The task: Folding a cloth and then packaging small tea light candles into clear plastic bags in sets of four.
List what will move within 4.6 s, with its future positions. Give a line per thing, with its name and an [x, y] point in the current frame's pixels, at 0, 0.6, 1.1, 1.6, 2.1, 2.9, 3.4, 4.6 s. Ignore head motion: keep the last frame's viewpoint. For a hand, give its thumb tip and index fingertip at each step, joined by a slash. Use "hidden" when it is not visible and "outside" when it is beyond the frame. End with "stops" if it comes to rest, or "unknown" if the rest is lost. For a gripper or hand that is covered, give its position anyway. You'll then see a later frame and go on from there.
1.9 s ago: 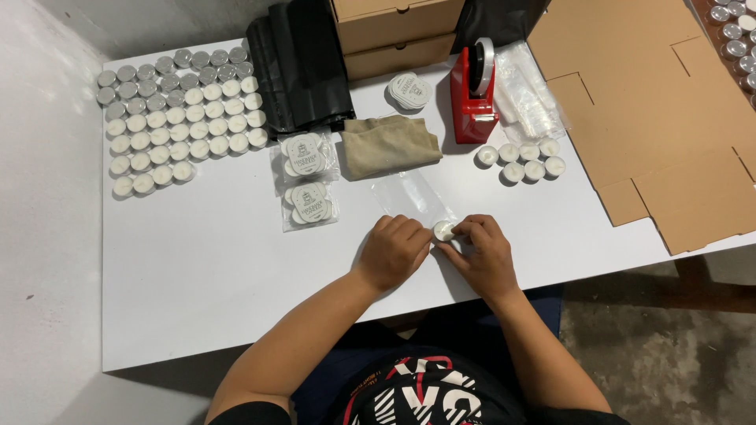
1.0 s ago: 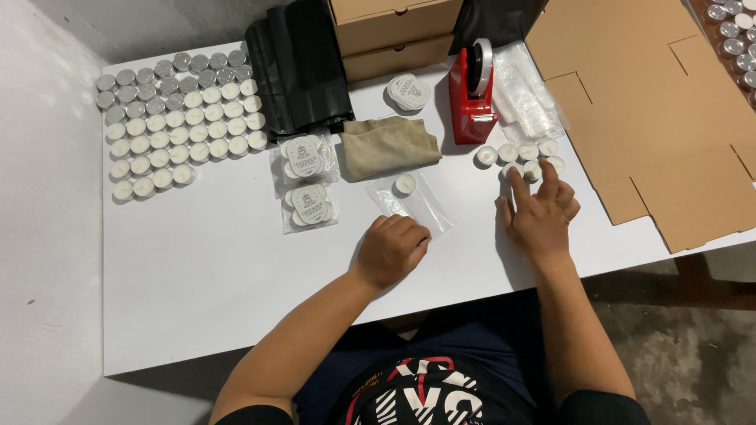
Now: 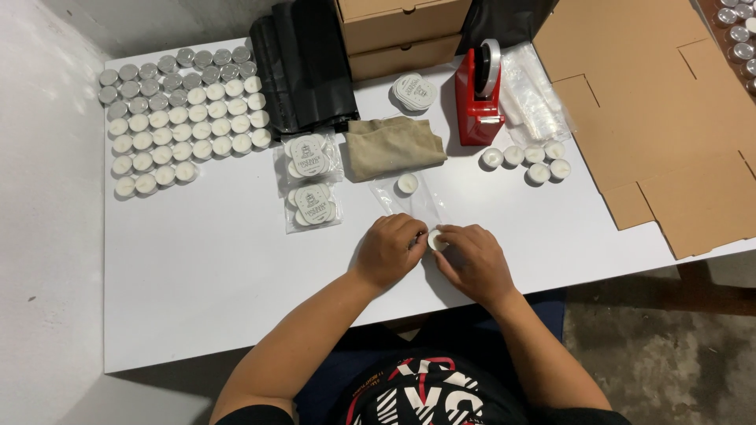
white tea light candle: [436, 240] [436, 238] [435, 232] [386, 195] stops
white tea light candle: [539, 174] [539, 174] [539, 174] [539, 174] [500, 195] [440, 230] [436, 228] [431, 241]
right hand: [432, 250]/[438, 239] [437, 250]/[434, 235] [446, 246]/[446, 233] [454, 240]/[451, 232] [504, 213]/[500, 201] [439, 241]/[447, 237] [437, 242]/[449, 235] [429, 250]/[430, 236]

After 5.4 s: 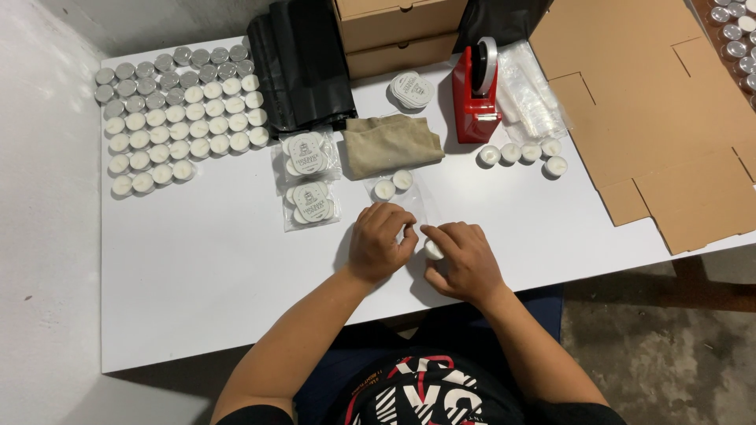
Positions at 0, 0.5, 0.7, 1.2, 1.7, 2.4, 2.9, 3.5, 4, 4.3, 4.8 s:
white tea light candle: [433, 248] [435, 249] [434, 249] [438, 241] [434, 225] [412, 197] stops
white tea light candle: [555, 166] [555, 166] [555, 166] [555, 166] [555, 166] [555, 164] [430, 233] [394, 207] stops
left hand: [404, 224]/[412, 224] [399, 228]/[413, 224] [398, 227]/[412, 223] [404, 227]/[417, 223] [415, 232]/[421, 228] [416, 231]/[419, 230] [415, 232]/[418, 232] [417, 232]/[417, 233] [413, 238]/[415, 238] stops
right hand: [430, 262]/[424, 226] [434, 265]/[424, 217] [435, 262]/[424, 227] [432, 248]/[437, 228] [439, 237]/[446, 238] [542, 192]/[555, 172] [431, 244]/[438, 235] [423, 246]/[428, 237] [442, 173]/[439, 162] [406, 98]/[413, 75] [408, 94]/[416, 70]

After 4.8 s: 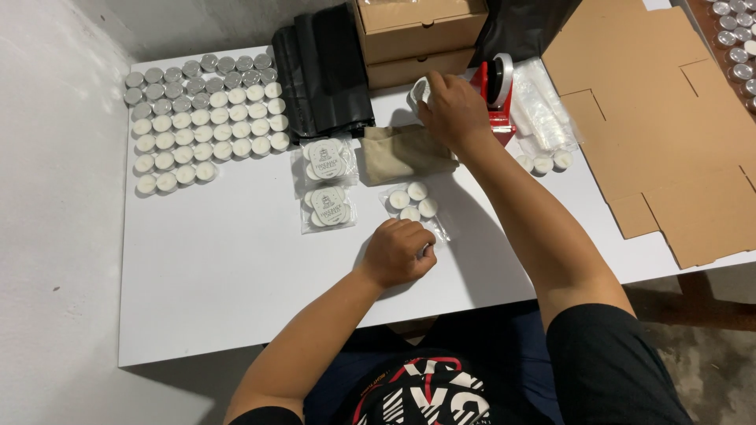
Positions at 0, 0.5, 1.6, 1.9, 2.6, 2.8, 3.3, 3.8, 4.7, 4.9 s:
round printed label: [422, 91] [464, 231] [426, 213] [418, 202] [417, 202] [417, 202] [416, 203] [425, 217] [454, 251] [443, 252]
right hand: [424, 105]/[433, 82] [467, 229]/[469, 202] [446, 235]/[459, 225] [452, 243]/[451, 233] [450, 247]/[450, 239] [445, 249]/[459, 257] [434, 224]/[430, 211] [442, 229]/[442, 231] [455, 261]/[460, 226] [443, 260]/[450, 257]

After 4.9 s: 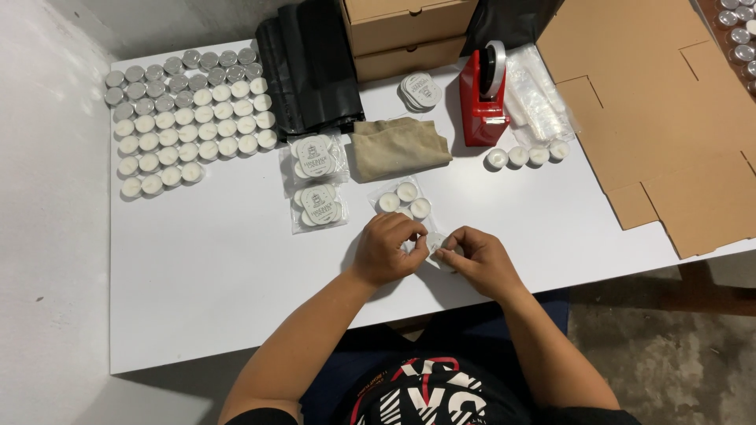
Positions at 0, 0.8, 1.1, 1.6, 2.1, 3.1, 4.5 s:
clear plastic bag: [405, 208] [402, 209] [401, 210] [403, 209] [401, 209] [399, 209] [401, 223]
round printed label: [439, 249] [431, 227] [431, 221] [417, 216] [403, 213] [400, 204] [400, 213]
left hand: [421, 235]/[425, 237] [426, 240]/[430, 242] [429, 241]/[431, 241] [430, 241]/[432, 242] [431, 242]/[434, 242] [427, 244]/[431, 245] [403, 242]/[409, 241]
right hand: [440, 256]/[447, 253] [440, 237]/[445, 232] [443, 243]/[441, 223] [446, 228]/[456, 222] [434, 236]/[444, 227] [440, 244]/[441, 232] [444, 239]/[430, 215]

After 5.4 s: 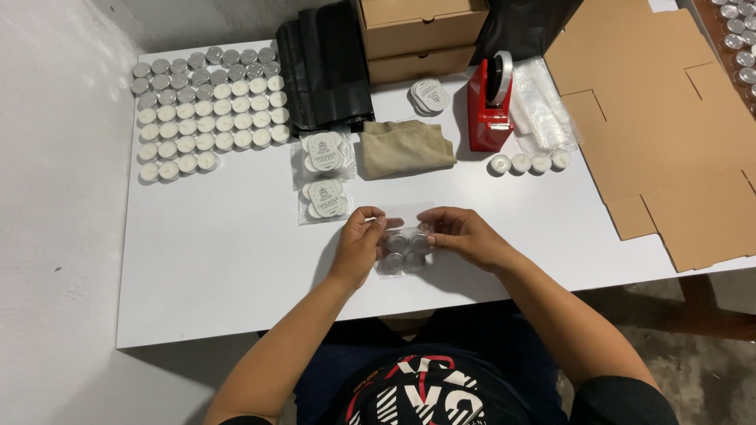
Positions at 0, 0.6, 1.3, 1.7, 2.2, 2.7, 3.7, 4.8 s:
clear plastic bag: [404, 242] [404, 249] [409, 249] [414, 253] [414, 254] [417, 253] [419, 244] [424, 248]
white tea light candle: [415, 261] [415, 266] [423, 260] [425, 256] [426, 260] [429, 259] hidden [429, 256]
white tea light candle: [418, 243] [416, 248] [419, 242] [420, 237] [422, 239] [423, 239] [427, 227] [424, 236]
left hand: [382, 218]/[384, 215] [403, 229]/[399, 218] [393, 235]/[392, 222] [387, 239]/[396, 236] [387, 242]/[392, 243] [396, 257]/[396, 251] [421, 272]/[422, 253] [421, 273]/[420, 255]
right hand: [422, 239]/[414, 219] [421, 234]/[418, 226] [432, 233]/[429, 228] [440, 230]/[433, 224] [442, 237]/[438, 234] [443, 235]/[438, 232] [428, 258]/[422, 244] [506, 111]/[501, 121]

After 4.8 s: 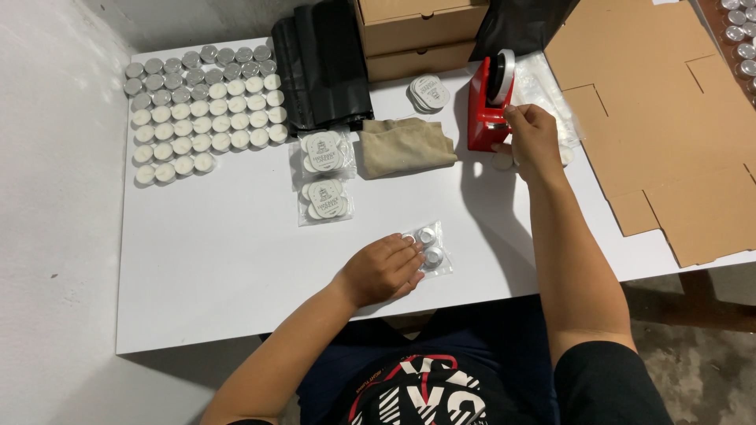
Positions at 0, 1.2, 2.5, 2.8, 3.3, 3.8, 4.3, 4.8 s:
clear plastic bag: [426, 249] [427, 249] [419, 246] [422, 246] [423, 250] [417, 253] [416, 247] [400, 239]
round printed label: hidden hidden hidden hidden hidden hidden [417, 244] [403, 237]
left hand: [425, 274]/[423, 256] [423, 272]/[423, 254] [419, 268]/[418, 257] [422, 269]/[419, 254] [424, 276]/[418, 253] [417, 280]/[402, 239] [405, 280]/[379, 215] [384, 237]/[394, 228]
right hand: [507, 109]/[503, 118] [496, 140]/[498, 146] [431, 240]/[435, 234] [429, 244]/[438, 235] [443, 275]/[455, 254] [435, 274]/[428, 228] [427, 250]/[426, 247] [441, 259]/[430, 219]

